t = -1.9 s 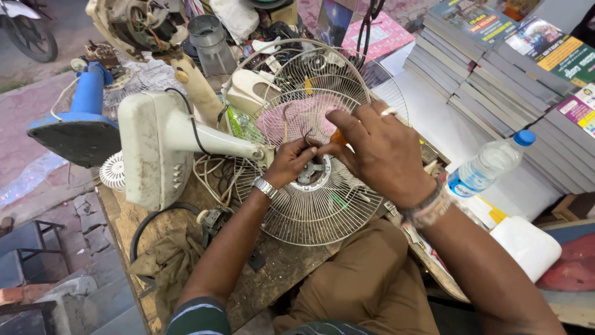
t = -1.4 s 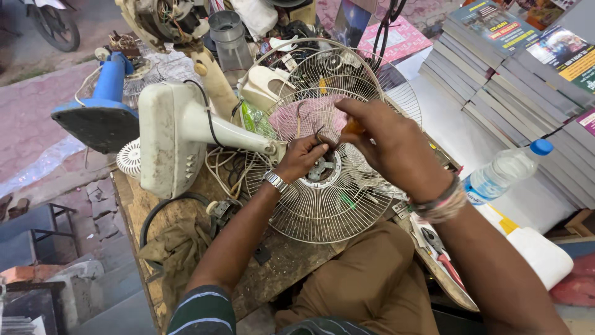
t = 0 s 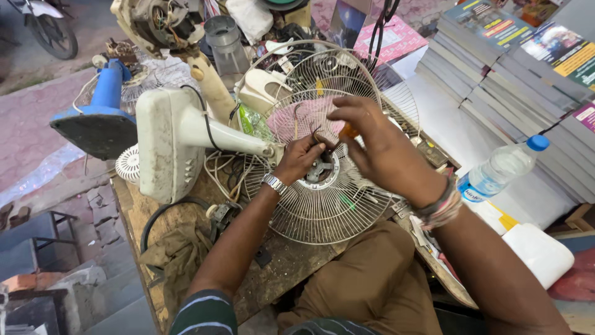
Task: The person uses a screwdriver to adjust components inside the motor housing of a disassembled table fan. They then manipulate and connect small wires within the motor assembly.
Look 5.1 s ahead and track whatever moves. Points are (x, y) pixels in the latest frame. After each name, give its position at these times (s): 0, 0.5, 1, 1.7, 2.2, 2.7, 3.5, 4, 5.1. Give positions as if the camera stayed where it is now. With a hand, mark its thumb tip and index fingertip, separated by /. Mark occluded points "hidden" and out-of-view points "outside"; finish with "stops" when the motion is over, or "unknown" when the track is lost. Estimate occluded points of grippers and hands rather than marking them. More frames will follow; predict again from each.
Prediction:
right hand: (336, 139)/(340, 122) (342, 145)/(345, 108) (336, 146)/(325, 116) (342, 139)/(348, 106) (341, 144)/(324, 113) (338, 134)/(338, 102) (329, 139)/(332, 101) (337, 142)/(324, 116) (330, 141)/(335, 107)

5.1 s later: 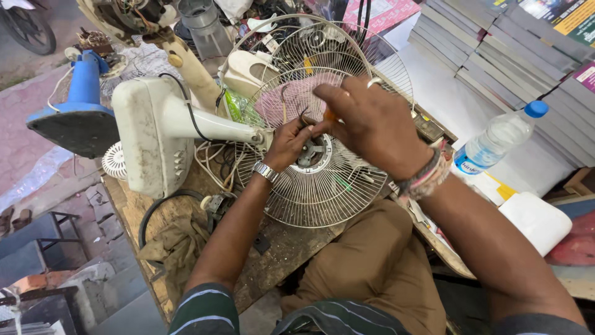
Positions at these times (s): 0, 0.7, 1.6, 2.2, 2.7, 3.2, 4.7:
orange-handled screwdriver: (330, 114) (331, 112) (325, 114) (322, 113) (319, 112) (319, 120) (322, 112)
right hand: (319, 123)/(321, 87) (322, 122)/(317, 89) (320, 124)/(313, 94) (318, 124)/(305, 97) (317, 125)/(290, 106) (321, 122)/(306, 95) (313, 122)/(302, 104)

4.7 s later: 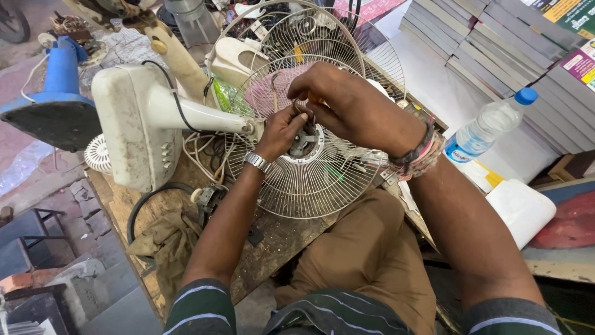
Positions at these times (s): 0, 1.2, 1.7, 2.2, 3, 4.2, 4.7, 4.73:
orange-handled screwdriver: (314, 100) (310, 101) (317, 83) (345, 102) (302, 140) (256, 146) (254, 137) (255, 137)
left hand: (305, 115)/(310, 115) (298, 123)/(302, 123) (297, 124)/(300, 112) (290, 160)/(285, 140) (286, 157)/(285, 151) (279, 160)/(273, 138) stops
right hand: (305, 111)/(294, 92) (293, 85)/(283, 84) (288, 81)/(299, 51) (323, 118)/(351, 65) (292, 154)/(290, 117) (260, 160)/(226, 140) stops

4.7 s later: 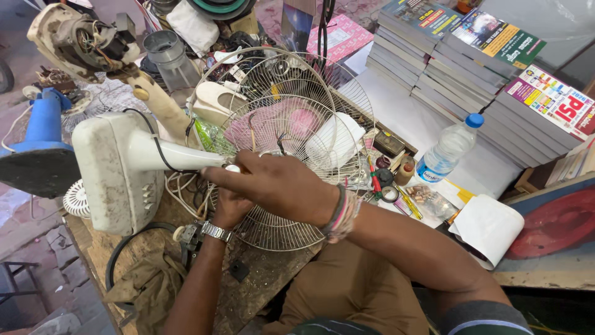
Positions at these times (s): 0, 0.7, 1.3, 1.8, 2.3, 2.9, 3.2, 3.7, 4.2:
right hand: (244, 191)/(206, 174) (241, 191)/(211, 173) (246, 182)/(214, 167) (244, 199)/(205, 182) (244, 189)/(213, 172) (244, 187)/(211, 172) (244, 189)/(210, 173) (242, 196)/(212, 174) (246, 197)/(216, 181)

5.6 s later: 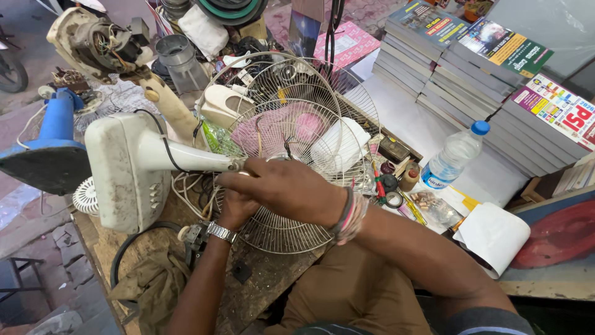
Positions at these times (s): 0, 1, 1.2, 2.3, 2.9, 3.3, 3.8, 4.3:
right hand: (254, 202)/(225, 182) (252, 188)/(225, 173) (253, 200)/(222, 186) (253, 186)/(224, 174) (250, 198)/(218, 185) (252, 197)/(218, 183) (248, 199)/(214, 186) (256, 204)/(211, 194)

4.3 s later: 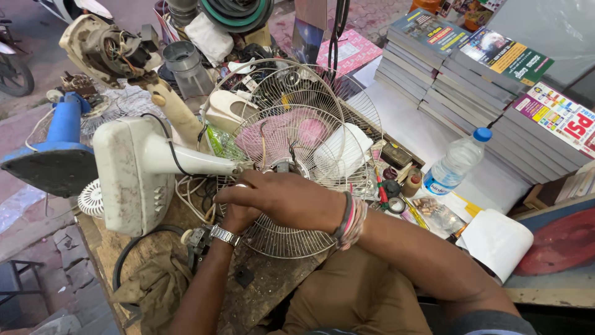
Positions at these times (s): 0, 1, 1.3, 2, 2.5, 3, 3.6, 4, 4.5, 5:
orange-handled screwdriver: (242, 187) (246, 177) (244, 174) (236, 178) (237, 179) (239, 180) (247, 179) (253, 178) (275, 189) (241, 187)
left hand: (271, 199)/(265, 181) (270, 199)/(263, 183) (270, 199)/(261, 174) (270, 199)/(258, 178) (270, 197)/(266, 184) (272, 196)/(260, 177) (266, 200)/(265, 180) (268, 198)/(255, 164) (269, 202)/(268, 174) (262, 179)/(267, 167)
right hand: (260, 208)/(216, 198) (253, 202)/(224, 182) (259, 195)/(223, 179) (249, 203)/(207, 194) (257, 196)/(221, 184) (256, 202)/(219, 188) (244, 207)/(222, 192) (237, 196)/(229, 202) (260, 178)/(248, 181) (228, 208)/(227, 220)

